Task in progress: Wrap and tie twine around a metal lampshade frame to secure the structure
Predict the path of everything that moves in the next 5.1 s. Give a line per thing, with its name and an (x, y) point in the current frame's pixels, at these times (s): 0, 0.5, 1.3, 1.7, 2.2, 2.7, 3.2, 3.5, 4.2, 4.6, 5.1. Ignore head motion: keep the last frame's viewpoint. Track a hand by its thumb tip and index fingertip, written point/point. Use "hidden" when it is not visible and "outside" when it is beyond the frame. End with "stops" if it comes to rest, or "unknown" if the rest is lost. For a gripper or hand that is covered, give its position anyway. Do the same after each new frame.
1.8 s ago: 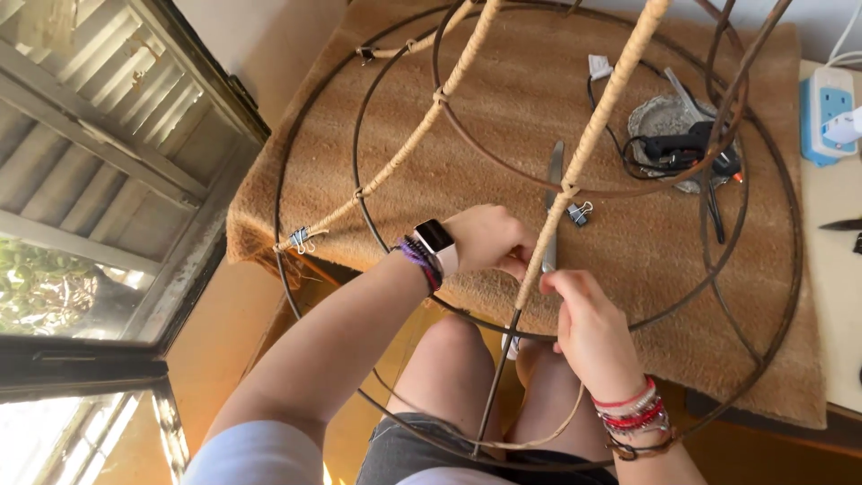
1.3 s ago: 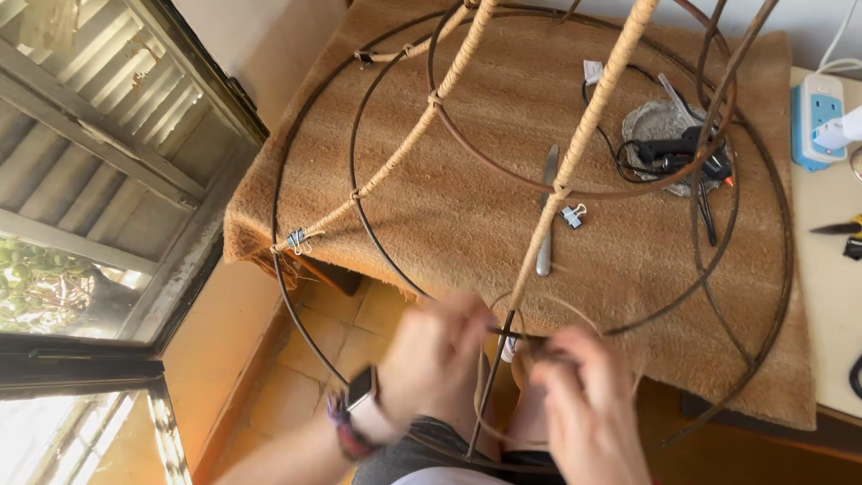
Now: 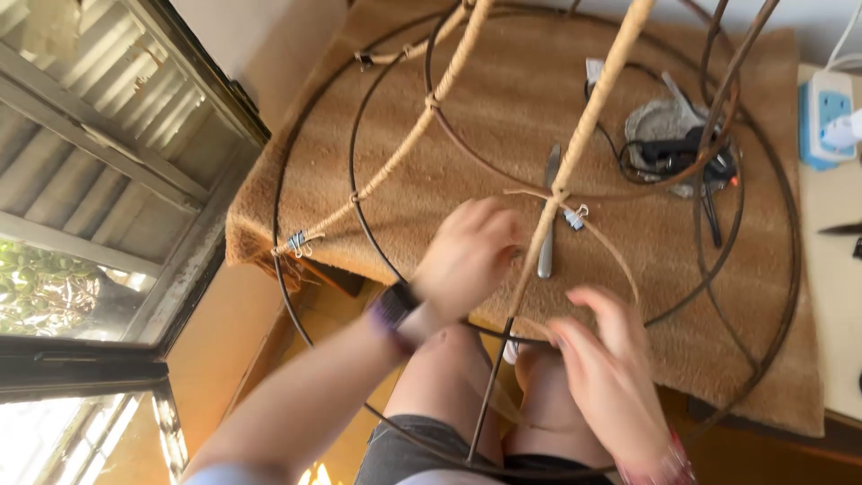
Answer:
tan twine strand: (622, 263) (562, 435) (534, 379) (600, 320) (571, 429) (490, 394) (585, 311) (564, 442) (540, 409) (545, 421) (496, 430)
left hand: (511, 251)/(515, 251) (474, 332)/(470, 325) (516, 284)/(514, 274) (488, 352)/(483, 386) (478, 316)/(480, 320) (523, 287)/(512, 268) (496, 354)/(502, 361) (477, 345)/(476, 347) (480, 357)/(470, 360) (473, 349)/(492, 325) (479, 320)/(482, 323)
right hand: (559, 336)/(552, 334) (659, 445)/(659, 465) (530, 322)/(526, 322) (513, 439)/(512, 435) (614, 398)/(632, 375) (531, 322)/(531, 320) (526, 421)/(519, 413) (620, 426)/(652, 478) (538, 415)/(568, 403) (582, 355)/(646, 305) (536, 329)/(533, 329)

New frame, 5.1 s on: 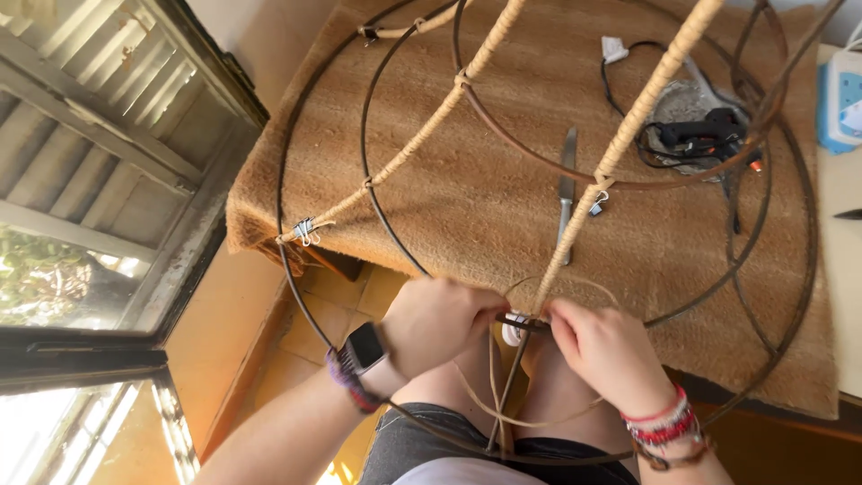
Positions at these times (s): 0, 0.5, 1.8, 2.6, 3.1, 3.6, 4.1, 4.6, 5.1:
tan twine strand: (519, 423) (527, 366) (492, 369) (349, 328) (637, 436) (522, 442) (556, 270) (681, 297) (681, 320)
left hand: (500, 310)/(502, 313) (535, 269)/(543, 251) (521, 296)/(484, 283) (489, 344)/(474, 370) (523, 338)/(540, 342) (532, 276)/(493, 265) (472, 289)/(466, 282) (531, 365)/(549, 372) (540, 381)/(541, 375)
right hand: (557, 319)/(554, 319) (553, 313)/(554, 317) (570, 321)/(556, 302) (547, 410)/(526, 392) (723, 443)/(748, 451) (546, 310)/(543, 302) (621, 369)/(616, 399) (722, 443)/(700, 430) (778, 429)/(764, 400)

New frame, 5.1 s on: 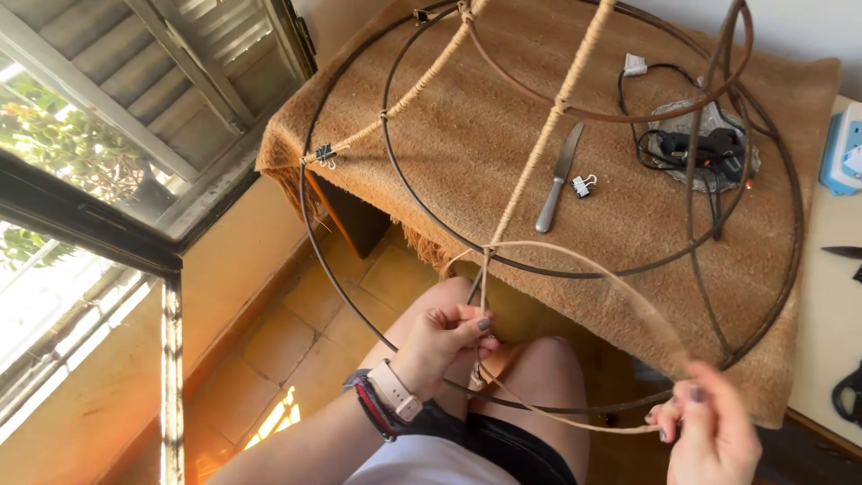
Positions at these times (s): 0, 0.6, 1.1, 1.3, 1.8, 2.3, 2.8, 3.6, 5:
tan twine strand: (620, 286) (489, 376) (487, 304) (494, 312) (509, 339) (461, 277) (459, 286) (462, 373) (431, 354)
left hand: (487, 323)/(490, 320) (488, 329)/(500, 332) (486, 337)/(466, 341) (481, 326)/(470, 333) (472, 271)/(496, 258) (441, 284)/(448, 294) (443, 299)/(437, 297) (457, 312)/(458, 312) (453, 279)/(432, 302)
right hand: (687, 395)/(681, 370) (549, 344)/(540, 320) (474, 322)/(481, 328) (492, 318)/(483, 326) (511, 279)/(505, 293) (490, 306)/(478, 310) (472, 301)/(460, 284) (497, 308)/(478, 290) (494, 301)/(480, 292)

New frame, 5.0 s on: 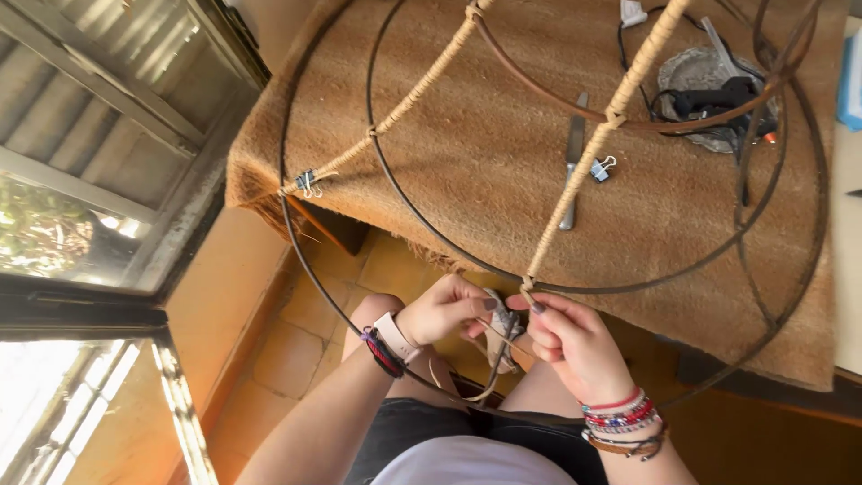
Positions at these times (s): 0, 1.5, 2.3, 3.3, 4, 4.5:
tan twine strand: (485, 391) (532, 338) (483, 379) (563, 441) (489, 371) (488, 385)
left hand: (496, 309)/(476, 335) (510, 385)/(498, 390) (429, 330)/(426, 319) (502, 298)/(517, 303) (460, 321)/(423, 336) (473, 337)/(457, 334)
right hand: (537, 314)/(519, 307) (557, 333)/(519, 324) (533, 313)/(509, 311) (521, 290)/(512, 286) (536, 325)/(511, 319) (536, 319)/(517, 321)

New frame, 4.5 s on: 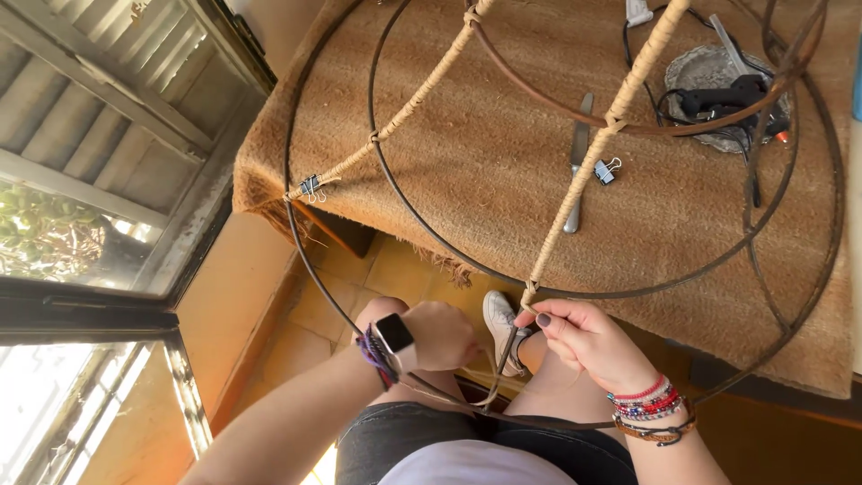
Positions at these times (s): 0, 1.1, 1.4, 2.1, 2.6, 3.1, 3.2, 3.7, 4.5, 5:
tan twine strand: (492, 388) (501, 408) (494, 406) (514, 462) (481, 370) (500, 356) (500, 355) (468, 256) (451, 312) (494, 379)
left hand: (476, 340)/(461, 337) (494, 374)/(488, 378) (474, 359)/(465, 368) (509, 307)/(527, 305) (474, 303)/(459, 300) (434, 285)/(442, 300) (436, 277)/(436, 297) (436, 288)/(441, 278) (445, 318)/(434, 320) (478, 347)/(485, 343)
right hand: (540, 321)/(521, 323) (558, 338)/(539, 324) (539, 336)/(514, 326) (519, 292)/(523, 298) (541, 340)/(527, 334) (523, 352)/(511, 358) (524, 354)/(512, 360) (505, 355)/(489, 311) (490, 348)/(478, 303) (524, 333)/(502, 317)

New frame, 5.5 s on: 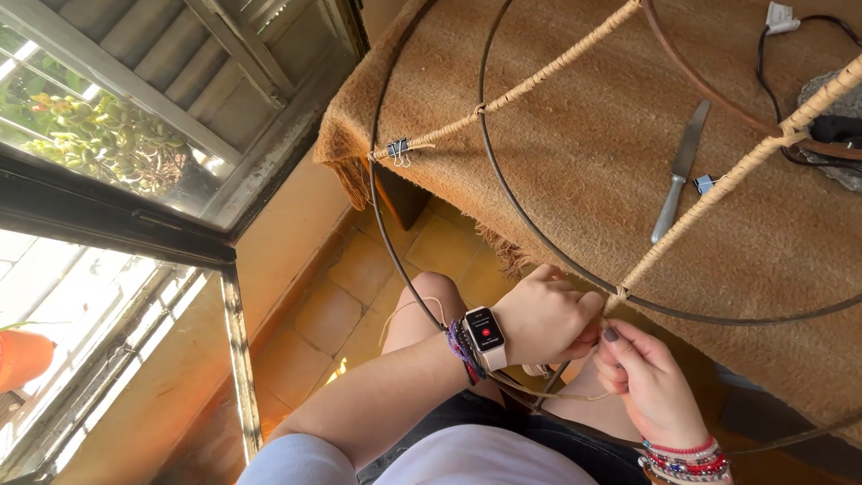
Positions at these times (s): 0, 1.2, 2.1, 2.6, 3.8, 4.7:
tan twine strand: (532, 392) (599, 400) (538, 390) (567, 347) (604, 392) (614, 448)
left hand: (599, 334)/(579, 319) (600, 342)/(600, 323) (536, 339)/(519, 344) (521, 270)/(541, 214) (596, 422)/(572, 424) (538, 325)/(561, 299)
right hand: (605, 332)/(615, 361) (592, 316)/(593, 307) (594, 342)/(563, 320) (598, 343)/(564, 332) (616, 370)/(573, 345) (635, 354)/(627, 347)

